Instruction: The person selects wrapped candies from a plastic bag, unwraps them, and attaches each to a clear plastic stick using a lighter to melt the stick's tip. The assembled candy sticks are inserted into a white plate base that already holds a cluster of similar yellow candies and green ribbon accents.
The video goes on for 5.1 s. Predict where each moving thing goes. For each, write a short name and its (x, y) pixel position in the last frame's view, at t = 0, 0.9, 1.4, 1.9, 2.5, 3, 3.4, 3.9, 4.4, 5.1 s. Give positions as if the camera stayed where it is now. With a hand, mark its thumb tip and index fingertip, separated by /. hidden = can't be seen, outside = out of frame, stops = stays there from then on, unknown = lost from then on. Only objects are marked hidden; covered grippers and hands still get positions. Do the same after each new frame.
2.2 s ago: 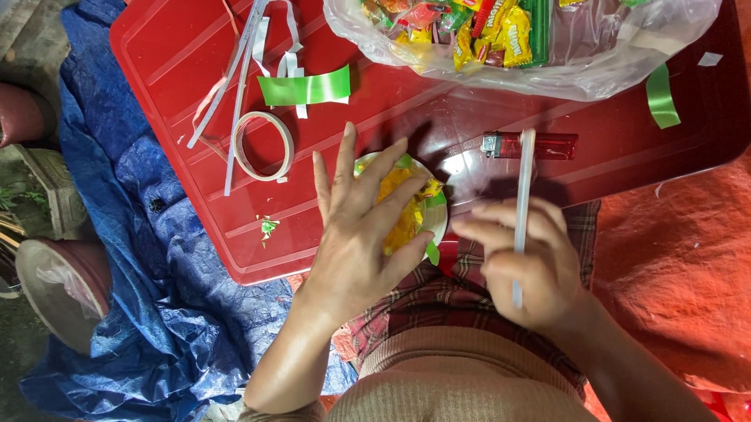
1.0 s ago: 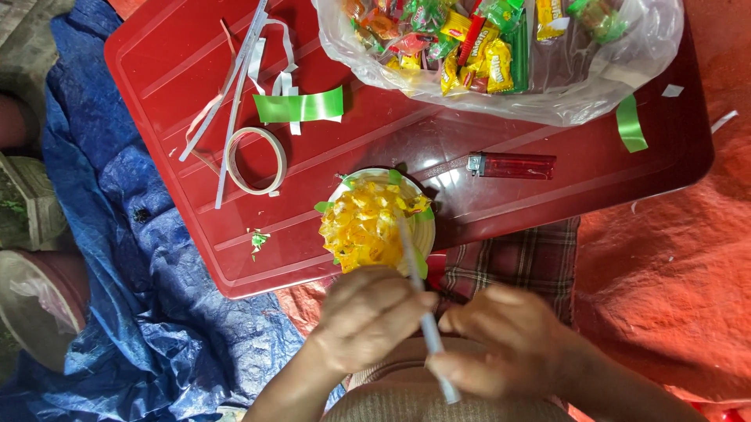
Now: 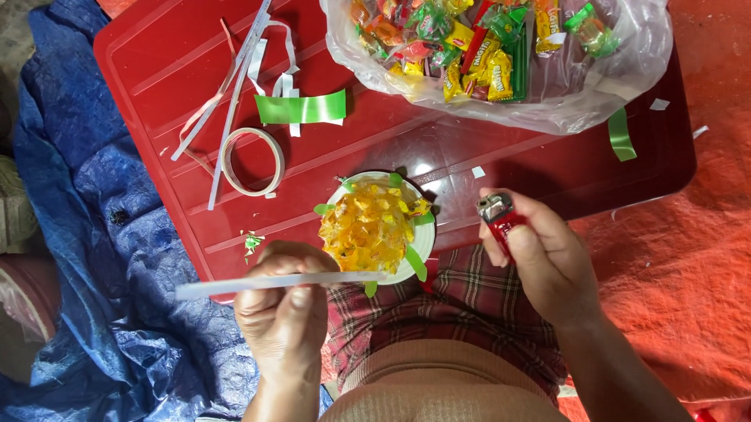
translucent glue stick: (282, 281) (318, 278) (347, 273) (356, 272) (357, 269) (332, 258) (334, 261) (339, 255) (338, 259) (349, 260)
red lighter: (505, 226) (459, 244) (456, 251) (459, 246) (460, 246) (520, 160) (517, 152) (528, 166) stops
left hand: (306, 286)/(296, 266) (332, 282)/(324, 270) (360, 273)/(352, 266) (370, 273)/(358, 263) (376, 269)/(362, 260) (348, 254)/(339, 250) (351, 254)/(347, 249) (353, 250)/(347, 245) (352, 254)/(346, 251) (364, 256)/(361, 252)
right hand: (508, 225)/(485, 193) (456, 220)/(471, 254) (454, 224)/(471, 255) (460, 220)/(452, 257) (465, 220)/(456, 257) (493, 166)/(514, 147) (481, 158)/(515, 126) (423, 217)/(430, 190) (415, 218)/(428, 203) (406, 230)/(412, 217)

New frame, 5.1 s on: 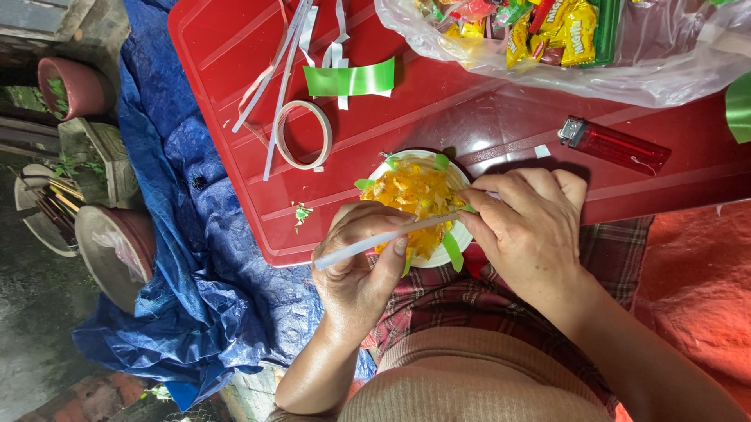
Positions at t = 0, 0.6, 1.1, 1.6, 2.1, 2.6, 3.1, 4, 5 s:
translucent glue stick: (387, 237) (403, 244) (444, 239) (455, 252) (447, 249) (440, 256) (425, 257) (428, 243) (413, 242)
left hand: (403, 234)/(400, 229) (418, 240)/(417, 227) (451, 236)/(454, 219) (457, 238)/(468, 221) (454, 242)/(453, 219) (446, 241)/(448, 227) (434, 246)/(430, 238) (440, 228)/(440, 224) (429, 229)/(427, 222)
right hand: (455, 209)/(463, 195) (468, 197)/(461, 198) (469, 196)/(459, 199) (471, 200)/(460, 196) (453, 221)/(454, 196) (443, 225)/(453, 199) (441, 222)/(454, 200) (436, 232)/(454, 205) (457, 213)/(447, 199)

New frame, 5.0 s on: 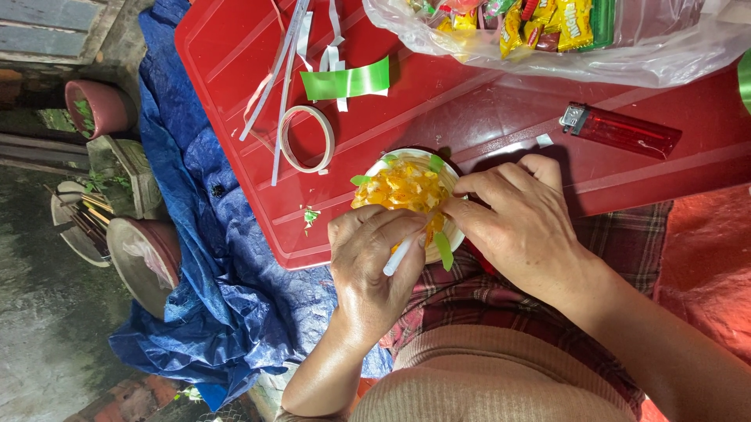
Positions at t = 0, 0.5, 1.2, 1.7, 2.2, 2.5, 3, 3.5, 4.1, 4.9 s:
translucent glue stick: (405, 246) (403, 250) (406, 250) (408, 258) (400, 296) (235, 278) (115, 337) (220, 276) (336, 209) (343, 203)
left hand: (420, 233)/(417, 226) (416, 236)/(414, 232) (417, 239)/(413, 233) (424, 243)/(408, 246) (410, 300)/(409, 285) (259, 264)/(254, 256) (91, 336)/(97, 328) (92, 338)/(83, 331) (345, 216)/(348, 207) (351, 209)/(357, 203)
right hand: (453, 214)/(442, 201) (454, 213)/(447, 206) (452, 211)/(445, 208) (452, 213)/(443, 209) (451, 210)/(444, 211) (449, 209)/(447, 215) (458, 209)/(454, 217) (455, 203)/(457, 212) (447, 215)/(456, 200) (469, 198)/(446, 198)

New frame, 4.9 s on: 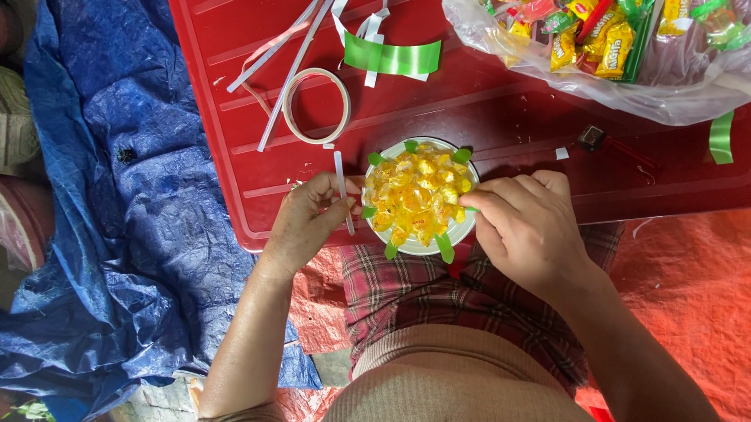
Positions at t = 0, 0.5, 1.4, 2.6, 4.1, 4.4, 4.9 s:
right hand: (485, 207)/(465, 203) (468, 203)/(462, 206) (463, 216)/(463, 198) (478, 196)/(460, 177) (472, 199)/(447, 192) (474, 200)/(455, 189) (477, 204)/(472, 176)

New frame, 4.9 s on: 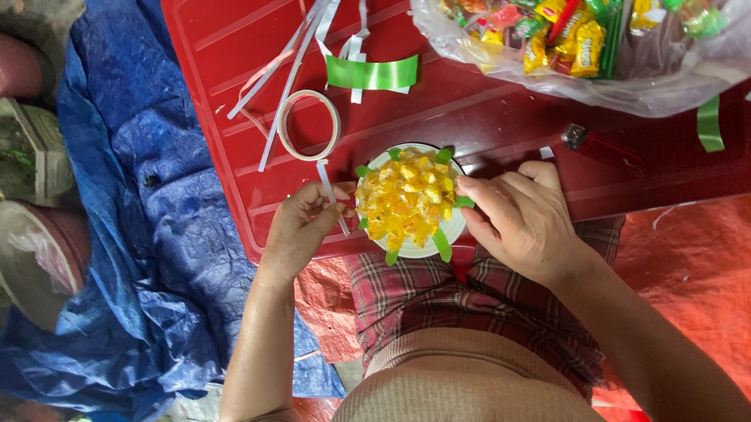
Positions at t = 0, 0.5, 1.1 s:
translucent glue stick: (333, 199) (319, 194) (307, 199)
left hand: (345, 208)/(353, 196) (328, 201)/(336, 185) (319, 203)/(321, 185)
right hand: (470, 201)/(459, 173) (498, 189)/(490, 175) (511, 182)/(516, 185)

